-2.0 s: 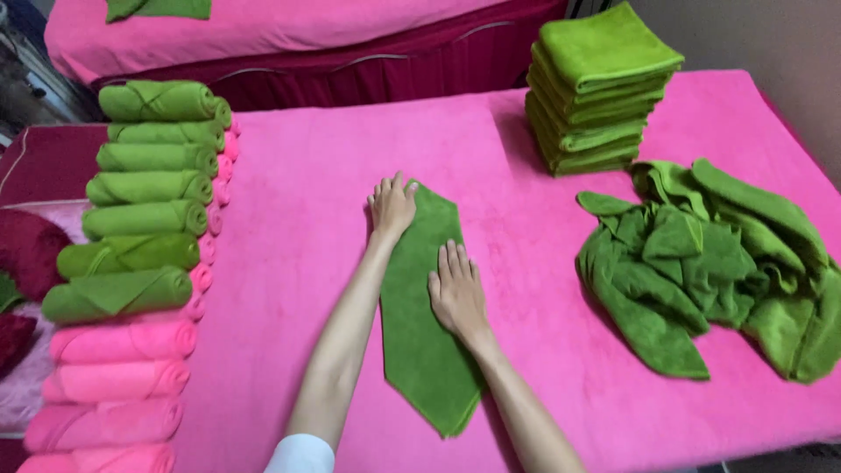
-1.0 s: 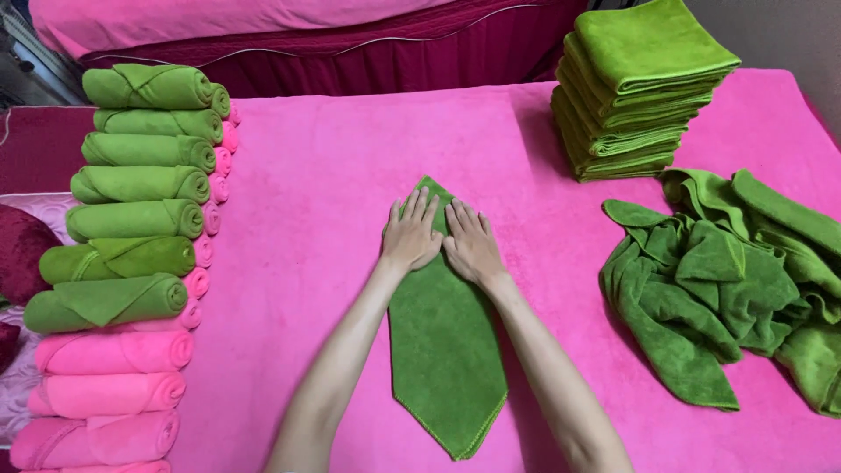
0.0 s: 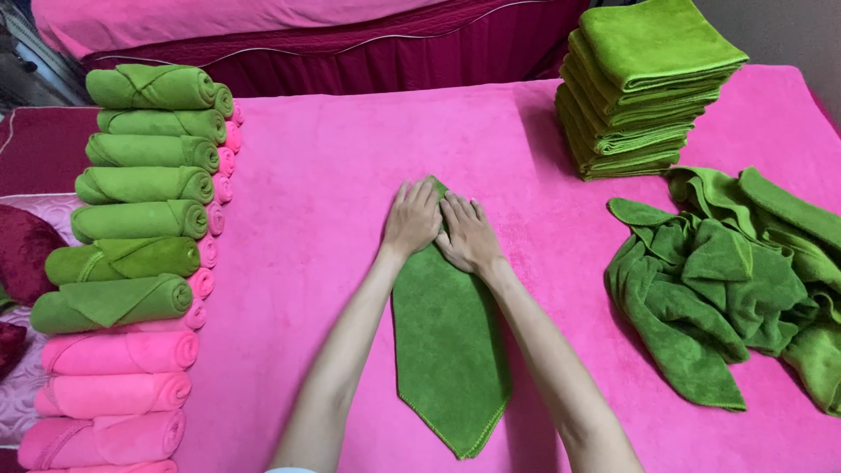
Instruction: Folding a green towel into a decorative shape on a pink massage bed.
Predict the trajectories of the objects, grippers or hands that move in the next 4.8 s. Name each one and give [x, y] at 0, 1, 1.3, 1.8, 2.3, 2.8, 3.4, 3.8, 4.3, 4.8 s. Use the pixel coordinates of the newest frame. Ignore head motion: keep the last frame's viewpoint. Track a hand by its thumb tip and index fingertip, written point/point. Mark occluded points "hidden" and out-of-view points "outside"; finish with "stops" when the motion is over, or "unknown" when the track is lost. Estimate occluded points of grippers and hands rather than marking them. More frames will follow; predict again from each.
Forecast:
left hand: [438, 209]/[438, 190] [437, 207]/[434, 184] [437, 210]/[433, 179] [431, 207]/[428, 177] [442, 214]/[446, 186] [445, 249]/[442, 210] [441, 256]/[444, 238] [440, 254]/[436, 225] [455, 220]/[452, 189] [445, 257]/[444, 237]
right hand: [437, 235]/[441, 202] [436, 222]/[437, 192] [437, 221]/[438, 193] [444, 222]/[442, 198] [444, 222]/[442, 195] [451, 220]/[448, 203] [450, 248]/[445, 235] [454, 256]/[459, 225] [458, 226]/[458, 202] [454, 247]/[452, 233]

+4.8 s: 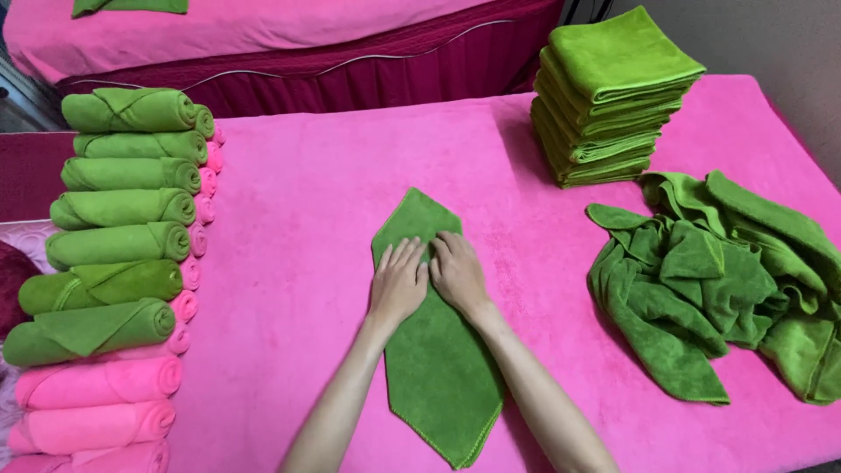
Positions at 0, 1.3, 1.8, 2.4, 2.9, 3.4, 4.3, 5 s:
green towel with pointed ends: [438, 328] [437, 334] [433, 333] [432, 325] [431, 324] [435, 342] stops
left hand: [426, 265]/[424, 247] [420, 261]/[426, 232] [421, 240]/[427, 216] [428, 241]/[421, 226] [400, 240]/[404, 226] [418, 296]/[397, 271] [449, 452]/[448, 406] outside/[457, 457]
right hand: [435, 256]/[432, 242] [431, 251]/[427, 228] [427, 246]/[423, 229] [428, 239]/[430, 233] [429, 244]/[427, 230] [441, 293]/[440, 273] [468, 436]/[469, 394] [479, 471]/[465, 458]

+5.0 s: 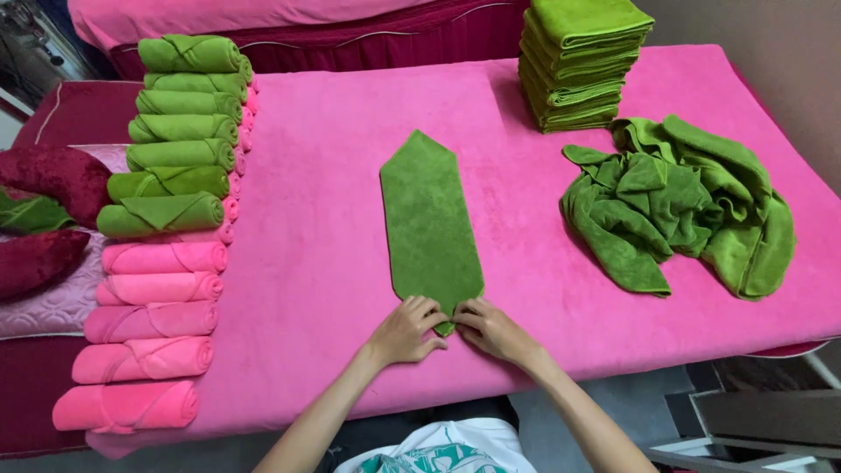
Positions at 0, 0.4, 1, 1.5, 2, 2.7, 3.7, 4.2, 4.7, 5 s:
green towel with pointed ends: [431, 233] [429, 227] [430, 226] [430, 227] [429, 227] [428, 223] [426, 221] [426, 217] stops
left hand: [452, 348]/[445, 321] [445, 314]/[445, 300] [448, 318]/[445, 307] [442, 305]/[437, 310] [445, 315]/[443, 304] [441, 300]/[441, 295] [443, 300]/[438, 289] [437, 275]/[435, 277] [434, 285]/[430, 274] [430, 274]/[429, 271]
right hand: [462, 331]/[452, 321] [456, 312]/[448, 305] [454, 308]/[445, 305] [450, 306]/[448, 303] [457, 310]/[452, 302] [453, 299]/[450, 294] [452, 296]/[452, 286] [451, 274]/[451, 274] [450, 280]/[450, 271] [449, 267]/[451, 269]

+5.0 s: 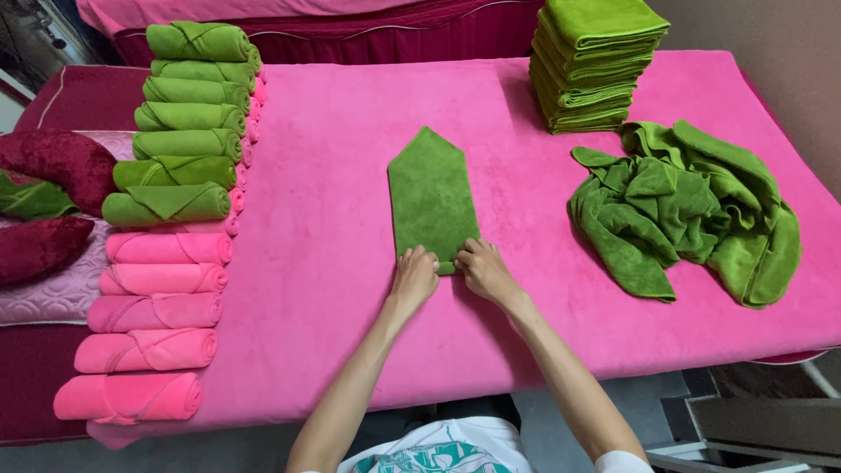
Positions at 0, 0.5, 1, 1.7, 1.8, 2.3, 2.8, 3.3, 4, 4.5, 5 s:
green towel with pointed ends: [432, 208] [432, 204] [432, 204] [433, 200] [433, 201] [431, 196] [430, 192] [429, 189] stops
left hand: [435, 269]/[434, 266] [436, 279]/[432, 259] [426, 261]/[428, 258] [427, 266]/[429, 252] [429, 266]/[430, 251] [420, 250]/[423, 246] [419, 251]/[422, 243] [422, 241]/[421, 234] [419, 224]/[420, 235] [431, 251]/[425, 228] [429, 230]/[426, 229]
right hand: [456, 262]/[457, 265] [451, 275]/[450, 255] [454, 252]/[457, 255] [452, 261]/[453, 247] [453, 259]/[454, 246] [451, 243]/[455, 243] [453, 243]/[445, 236] [444, 246]/[447, 231] [442, 223]/[451, 233] [440, 247]/[442, 225] [437, 221]/[447, 228]

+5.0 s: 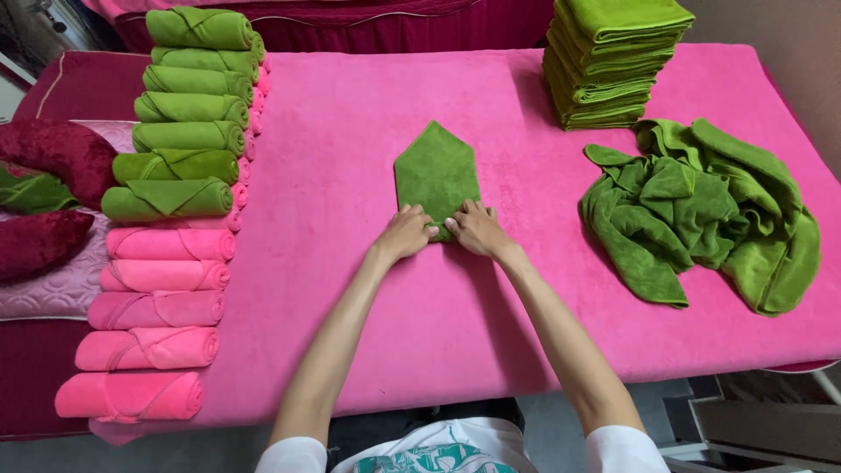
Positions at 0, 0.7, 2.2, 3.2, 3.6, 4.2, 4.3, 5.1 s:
left hand: [435, 230]/[431, 229] [435, 227]/[431, 220] [439, 235]/[439, 212] [441, 231]/[436, 211] [439, 221]/[434, 213] [437, 209]/[434, 211] [437, 209]/[435, 211] [429, 197]/[427, 201]
right hand: [444, 222]/[453, 228] [450, 241]/[448, 217] [446, 215]/[448, 211] [443, 209]/[445, 215] [445, 205]/[455, 215] [443, 204]/[452, 212] [443, 200]/[452, 210] [438, 189]/[450, 203]

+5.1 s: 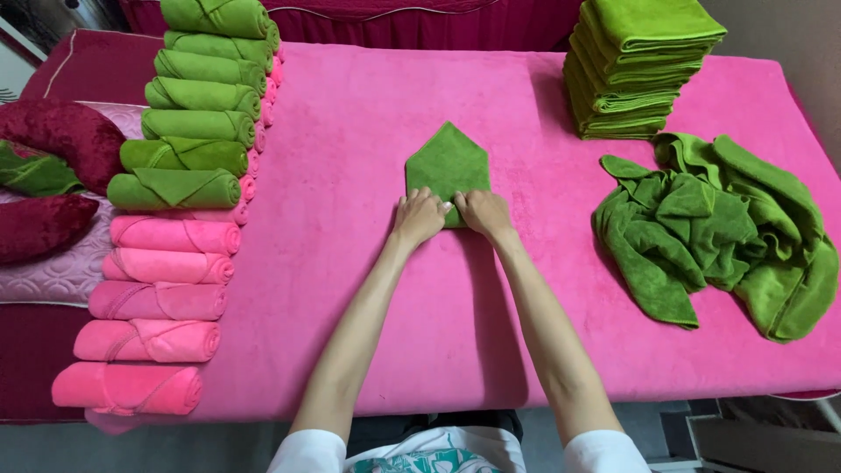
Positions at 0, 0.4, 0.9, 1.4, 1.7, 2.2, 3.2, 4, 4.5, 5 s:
left hand: [444, 204]/[442, 207] [447, 206]/[436, 202] [429, 202]/[423, 198] [434, 194]/[425, 207] [432, 187]/[422, 202] [449, 213]/[434, 201] [438, 189]/[429, 202] [435, 182]/[428, 196] [421, 193]/[420, 197] [436, 195]/[438, 185]
right hand: [454, 196]/[465, 211] [476, 194]/[476, 204] [471, 197]/[477, 208] [450, 198]/[461, 211] [452, 188]/[464, 206] [458, 189]/[467, 203] [457, 192]/[462, 199] stops

